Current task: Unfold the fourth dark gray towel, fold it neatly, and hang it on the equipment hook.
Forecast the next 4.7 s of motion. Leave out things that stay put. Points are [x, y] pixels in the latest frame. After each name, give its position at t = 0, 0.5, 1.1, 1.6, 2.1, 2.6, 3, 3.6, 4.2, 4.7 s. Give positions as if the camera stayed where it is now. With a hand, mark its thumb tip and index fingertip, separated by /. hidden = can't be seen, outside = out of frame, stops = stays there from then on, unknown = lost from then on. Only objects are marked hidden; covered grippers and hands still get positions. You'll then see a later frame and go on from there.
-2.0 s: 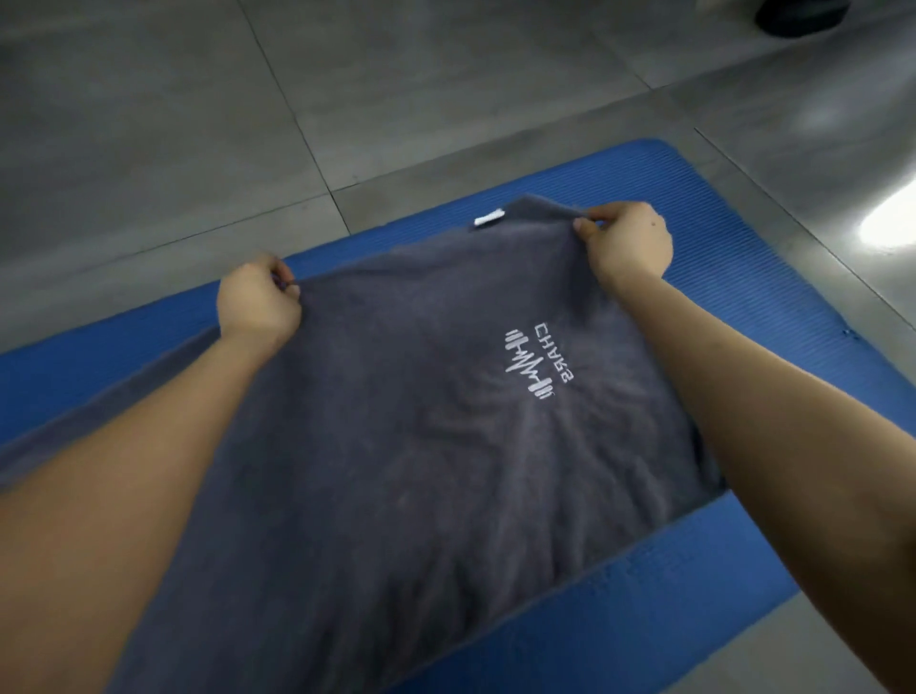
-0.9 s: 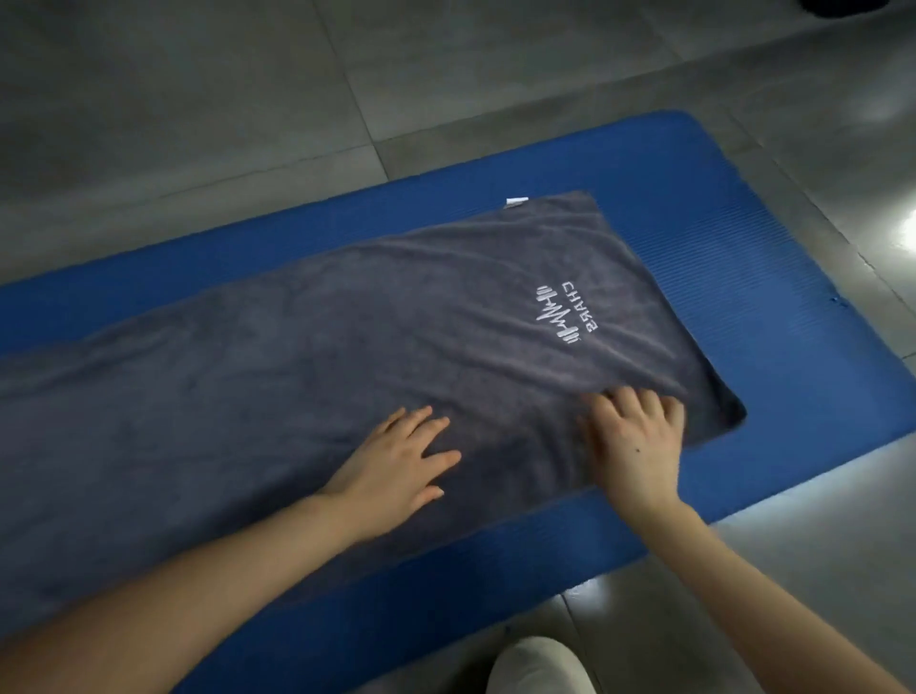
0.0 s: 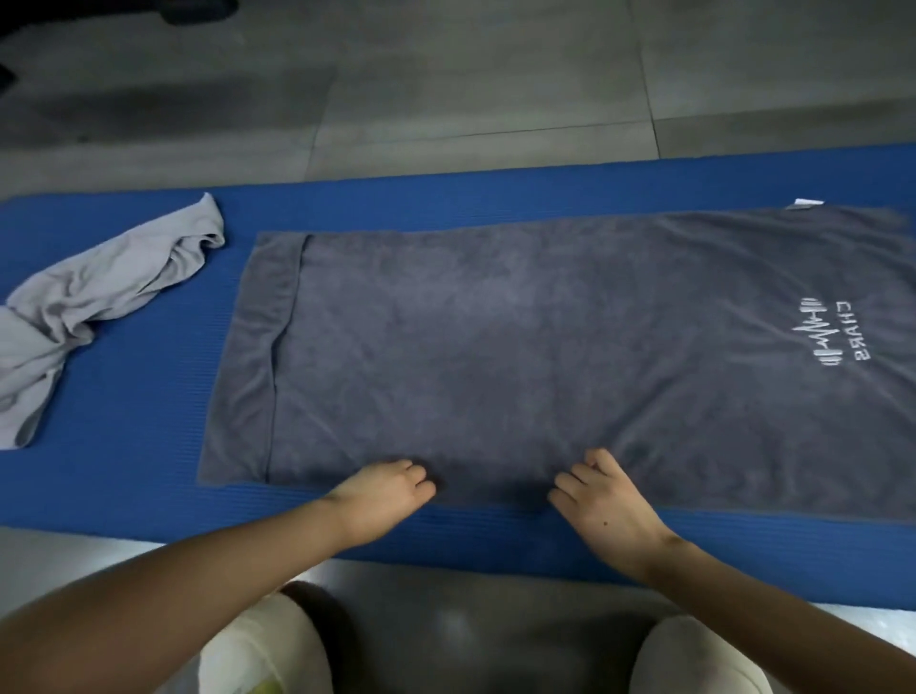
dark gray towel: [551, 358] [514, 352] [480, 355] [513, 357] [513, 357] [540, 343] [461, 363] [429, 372] [434, 351] [330, 346]
left hand: [364, 530]/[399, 512] [229, 499]/[236, 474] [234, 531]/[245, 512] [322, 429]/[327, 430] [568, 366]/[587, 351] [561, 344]/[573, 339] [481, 370]/[485, 373] [496, 393]/[497, 393] [522, 397]/[521, 393] [286, 348]/[273, 353]
right hand: [594, 531]/[579, 511] [421, 512]/[421, 494] [423, 512]/[411, 502] [441, 448]/[452, 456] [880, 456]/[896, 461] [863, 386]/[859, 405] [526, 450]/[539, 459] [545, 220]/[561, 221] [583, 177]/[586, 178] [368, 28]/[399, 40]

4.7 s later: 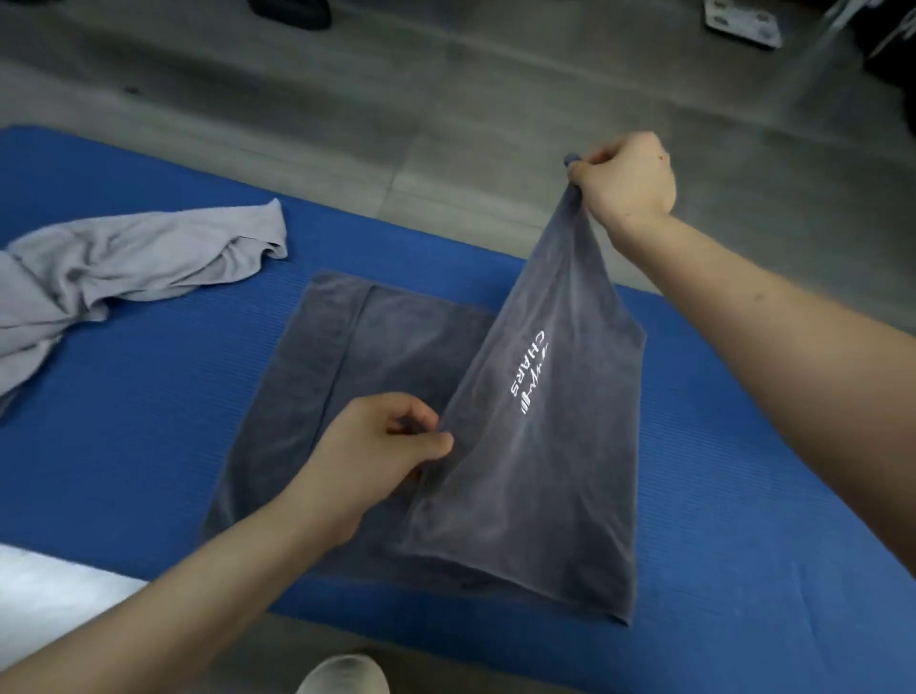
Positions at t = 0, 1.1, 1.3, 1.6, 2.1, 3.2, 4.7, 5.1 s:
dark gray towel: [479, 436] [389, 425] [397, 420] [397, 420] [408, 422] [356, 422] [403, 420] [482, 450]
left hand: [450, 434]/[443, 439] [228, 469]/[224, 455] [309, 431]/[318, 411] [403, 497]/[412, 469] [389, 506]/[393, 478] [286, 469]/[279, 465] [280, 420]/[274, 403] [409, 396]/[421, 380]
right hand: [563, 158]/[576, 172] [354, 287]/[341, 263] [450, 343]/[454, 328] [570, 498]/[592, 493] [582, 563]/[588, 569] [354, 301]/[378, 302] [537, 372]/[554, 353] [615, 529]/[640, 530]

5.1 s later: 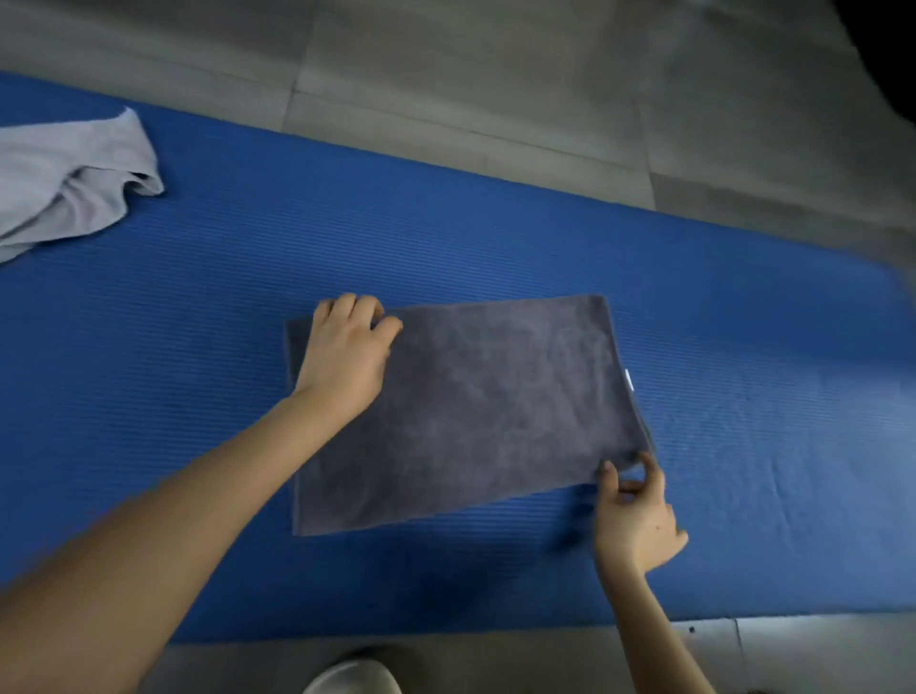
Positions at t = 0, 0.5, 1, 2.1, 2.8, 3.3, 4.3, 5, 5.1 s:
dark gray towel: [465, 408] [462, 398] [476, 486] [467, 430] [482, 371] [535, 367] [531, 336] [905, 406] outside
left hand: [368, 358]/[380, 336] [334, 528]/[364, 483] [294, 516]/[325, 519] [471, 488]/[472, 459] [517, 329]/[505, 285] [569, 290]/[560, 236] [531, 338]/[521, 271] outside/[885, 341] outside
right hand: [612, 466]/[636, 461] [623, 461]/[611, 446] [625, 566]/[622, 584] [507, 487]/[501, 451] [603, 328]/[612, 321] [627, 323]/[668, 291] [555, 325]/[572, 280] outside outside

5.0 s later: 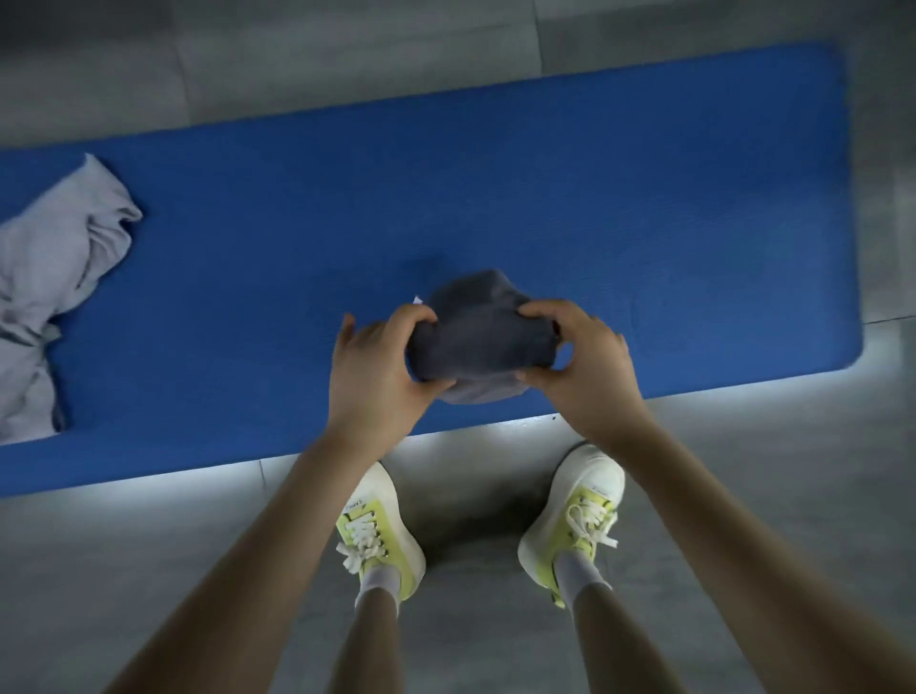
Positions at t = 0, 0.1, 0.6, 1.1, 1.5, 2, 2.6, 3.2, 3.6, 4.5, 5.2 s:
dark gray towel: [481, 336] [506, 337] hidden hidden hidden hidden hidden hidden hidden hidden hidden
left hand: [453, 377]/[430, 325] [473, 400]/[451, 339] unknown
right hand: [520, 368]/[518, 313] [564, 387]/[559, 319] unknown

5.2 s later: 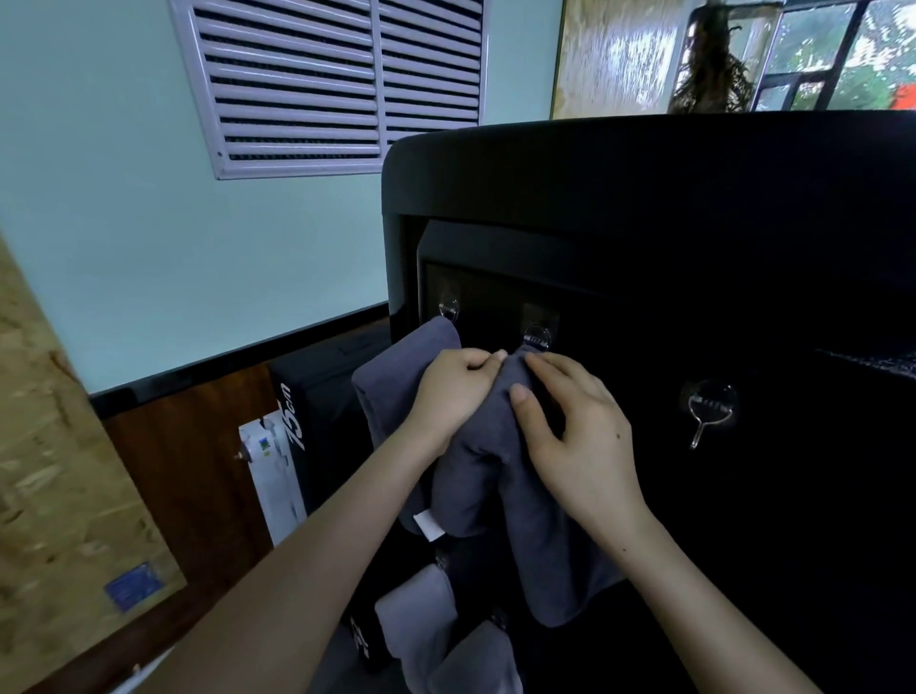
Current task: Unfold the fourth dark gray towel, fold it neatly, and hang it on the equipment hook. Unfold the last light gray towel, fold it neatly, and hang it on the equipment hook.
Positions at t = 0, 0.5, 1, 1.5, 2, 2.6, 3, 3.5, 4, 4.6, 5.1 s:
left hand: [503, 347]/[501, 386] [511, 360]/[524, 379] [490, 394]/[498, 397] outside unknown
right hand: [518, 385]/[521, 353] [523, 401]/[524, 360] [574, 484]/[561, 464] outside unknown

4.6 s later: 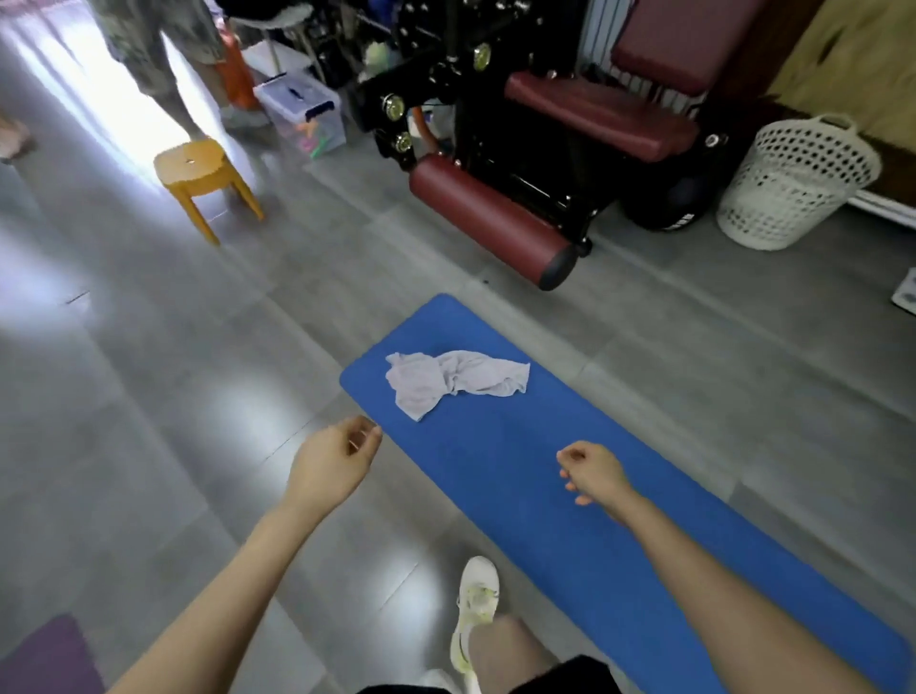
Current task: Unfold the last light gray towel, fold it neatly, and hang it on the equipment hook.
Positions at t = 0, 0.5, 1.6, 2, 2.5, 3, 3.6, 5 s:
light gray towel: [448, 376] [448, 376] [438, 370] [441, 372] [469, 406] [515, 441] [542, 449] [529, 466]
left hand: [376, 425]/[378, 438] [427, 344]/[425, 349] [475, 384]/[478, 380] [476, 384]/[475, 384] [501, 397]/[501, 398] [563, 416]/[562, 419] [570, 422]/[569, 423] [454, 443]/[457, 434]
right hand: [563, 454]/[559, 466] [532, 382]/[529, 392] [510, 421]/[506, 423] [511, 423]/[509, 424] [510, 427]/[513, 414] [554, 472]/[570, 461] [630, 488]/[629, 490] [495, 475]/[498, 465]

